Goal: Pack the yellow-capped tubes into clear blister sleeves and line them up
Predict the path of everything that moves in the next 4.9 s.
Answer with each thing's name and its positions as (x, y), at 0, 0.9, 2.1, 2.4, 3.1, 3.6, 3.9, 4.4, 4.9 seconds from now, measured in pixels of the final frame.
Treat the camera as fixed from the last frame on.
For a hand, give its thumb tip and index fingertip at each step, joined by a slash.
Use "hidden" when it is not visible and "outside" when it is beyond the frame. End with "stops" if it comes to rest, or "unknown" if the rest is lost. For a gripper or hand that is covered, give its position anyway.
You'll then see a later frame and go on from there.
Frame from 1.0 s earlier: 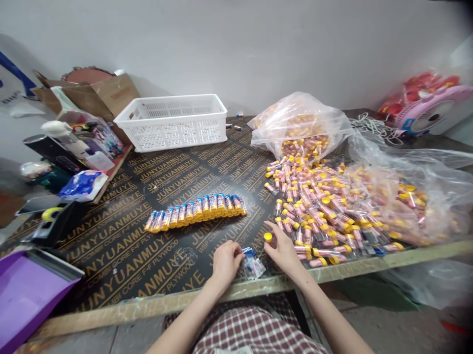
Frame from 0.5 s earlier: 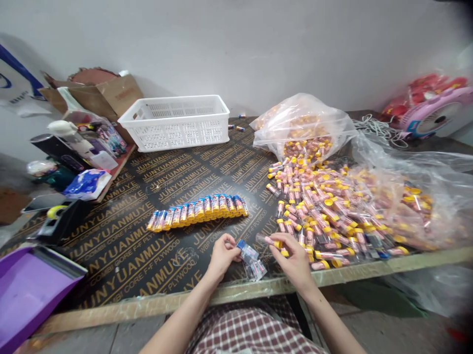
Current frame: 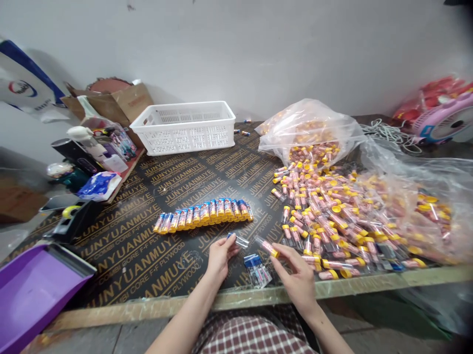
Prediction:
yellow-capped pink tube: (268, 247) (255, 260) (264, 266) (264, 266) (260, 264) (197, 211) hidden hidden hidden
clear sleeve with blue top: (239, 241) (251, 252) (262, 262) (262, 261) (259, 260) (197, 208) hidden hidden hidden
clear sleeve with blue top: hidden hidden hidden hidden hidden (257, 270) (257, 270) (259, 268) (253, 255)
left hand: (237, 235)/(234, 241) (255, 249)/(254, 246) (265, 260)/(267, 262) (265, 259)/(268, 262) (262, 256)/(263, 262) (201, 205)/(195, 208) (222, 220)/(220, 224) (250, 260)/(252, 265) (249, 251)/(243, 253)
right hand: (275, 259)/(272, 247) (266, 268)/(267, 241) (266, 279)/(267, 237) (267, 279)/(268, 238) (262, 276)/(269, 234) (279, 256)/(284, 229) (291, 245)/(290, 234) (285, 254)/(281, 240) (279, 254)/(276, 251)

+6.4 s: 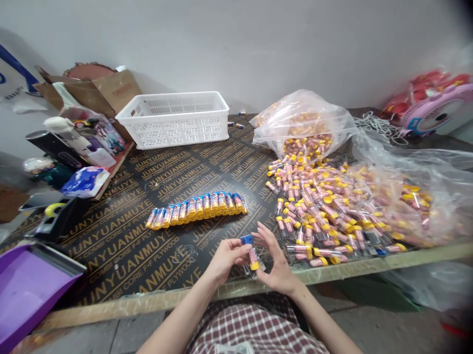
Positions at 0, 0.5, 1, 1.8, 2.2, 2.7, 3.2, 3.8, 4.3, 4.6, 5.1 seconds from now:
yellow-capped pink tube: (252, 256) (255, 261) (255, 260) (205, 223) (179, 208) hidden hidden hidden hidden hidden hidden
clear sleeve with blue top: (250, 250) (254, 256) (253, 256) (202, 219) (177, 205) hidden hidden hidden hidden hidden hidden
yellow-capped pink tube: hidden hidden hidden hidden (271, 232) (272, 230) (268, 237) (261, 238) (260, 239) (259, 239) (255, 238)
clear sleeve with blue top: hidden hidden hidden (253, 260) (253, 260) (253, 260) (252, 260) (237, 232) (229, 241) (223, 233) (232, 232)
left hand: (253, 246)/(254, 250) (258, 253)/(257, 256) (257, 254)/(258, 255) (208, 216)/(205, 223) (187, 198)/(180, 204) (249, 255)/(247, 253) (243, 253)/(244, 254) (235, 230)/(233, 232) (224, 236)/(225, 236) (226, 228)/(222, 231) (227, 225)/(227, 230)
right hand: (260, 264)/(259, 231) (261, 274)/(257, 236) (261, 273)/(259, 235) (273, 228)/(280, 211) (270, 233)/(271, 228) (270, 232)/(270, 229) (268, 239)/(265, 235) (269, 251)/(264, 241) (269, 251)/(264, 240) (268, 250)/(263, 240) (264, 250)/(259, 240)

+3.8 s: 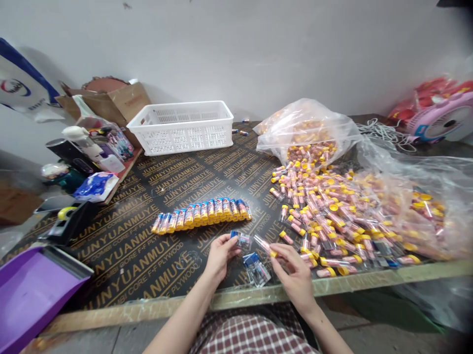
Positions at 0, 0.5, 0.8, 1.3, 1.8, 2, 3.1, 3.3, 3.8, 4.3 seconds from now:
yellow-capped pink tube: (265, 246) (264, 247) (264, 247) (259, 245) (254, 247) (248, 250) (250, 253) (256, 260) (259, 263) (260, 264)
clear sleeve with blue top: (241, 239) (232, 248) (228, 239) (236, 238) (238, 238) (240, 243) (247, 246) (253, 253) (257, 259) (258, 260)
left hand: (239, 237)/(237, 238) (228, 242)/(229, 243) (230, 235)/(226, 237) (232, 231)/(232, 236) (232, 232)/(233, 238) (236, 233)/(236, 238) (251, 250)/(251, 247) (261, 261)/(262, 259) (262, 255)/(264, 262) (264, 259)/(265, 266)
right hand: (274, 259)/(269, 249) (273, 259)/(269, 248) (273, 258)/(267, 248) (269, 257)/(263, 247) (265, 262)/(258, 249) (262, 265)/(252, 252) (262, 262)/(259, 239) (263, 268)/(259, 233) (264, 276)/(257, 240) (262, 276)/(260, 240)

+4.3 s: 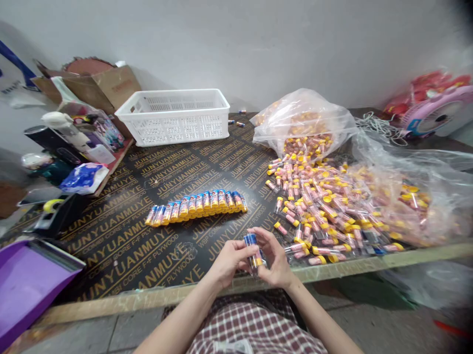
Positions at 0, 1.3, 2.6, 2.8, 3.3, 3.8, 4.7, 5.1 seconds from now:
yellow-capped pink tube: (282, 229) (282, 229) (246, 243) (238, 239) (248, 251) (251, 257) (156, 213) hidden
clear sleeve with blue top: hidden (248, 234) (231, 231) (231, 233) (246, 246) (250, 252) (158, 209) hidden
yellow-capped pink tube: hidden hidden hidden hidden hidden hidden (270, 184) (260, 207)
left hand: (259, 248)/(260, 255) (206, 210)/(204, 212) (225, 222)/(224, 228) (228, 224)/(226, 228) (248, 240)/(250, 243) (252, 246)/(252, 249) (162, 204)/(156, 208) (175, 207)/(178, 211)
right hand: (257, 265)/(255, 231) (255, 242)/(255, 223) (255, 252)/(249, 241) (252, 256)/(245, 243) (255, 260)/(254, 228) (258, 268)/(254, 232) (272, 187)/(271, 181) (267, 213)/(261, 199)

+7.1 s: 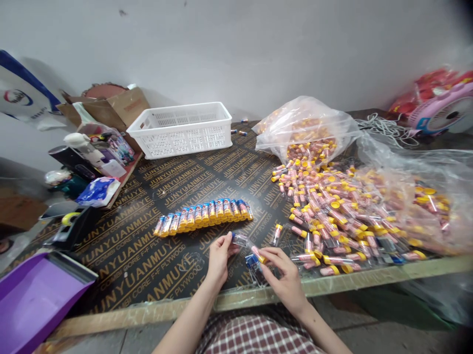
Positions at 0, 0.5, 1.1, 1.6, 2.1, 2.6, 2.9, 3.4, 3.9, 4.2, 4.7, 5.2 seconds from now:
yellow-capped pink tube: (256, 252) (254, 248) (254, 261) (258, 268) (251, 264) (177, 221) hidden hidden hidden hidden hidden hidden
clear sleeve with blue top: (241, 240) (237, 237) (252, 255) (257, 263) (251, 259) (178, 217) hidden hidden hidden hidden hidden hidden
yellow-capped pink tube: (276, 234) (276, 234) (276, 234) (276, 234) (276, 234) (276, 234) (277, 234) (272, 235) (272, 250) (265, 251) (258, 256) (251, 259)
clear sleeve with blue top: hidden hidden hidden hidden hidden (258, 269) (258, 269) (259, 268) (250, 253) (243, 243) (242, 244) (241, 247)
left hand: (235, 234)/(235, 240) (232, 234)/(230, 239) (254, 250)/(255, 254) (261, 259)/(260, 261) (254, 254)/(251, 258) (179, 212)/(172, 218) (220, 228)/(218, 234) (251, 261)/(249, 264) (248, 249)/(238, 249) (241, 240)/(237, 241) (235, 236)/(233, 241) (244, 241)/(239, 238)
right hand: (264, 264)/(257, 252) (264, 264)/(256, 252) (264, 269)/(261, 239) (264, 281)/(259, 244) (260, 277)/(260, 239) (270, 257)/(274, 229) (276, 234)/(280, 221) (275, 240)/(272, 219) (274, 252)/(270, 248) (272, 263)/(268, 251) (266, 267)/(259, 255) (263, 269)/(254, 261)

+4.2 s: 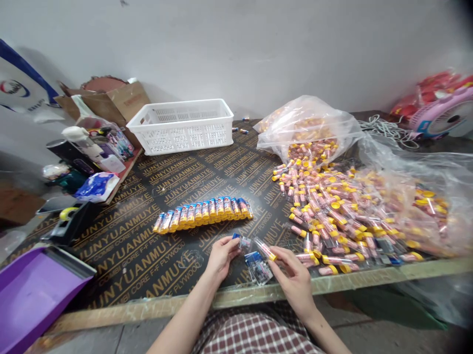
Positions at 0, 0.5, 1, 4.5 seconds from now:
yellow-capped pink tube: (265, 250) (258, 255) (251, 257) hidden
right hand: (272, 262)/(269, 250) (266, 266)/(259, 254) (263, 268)/(254, 259) unknown

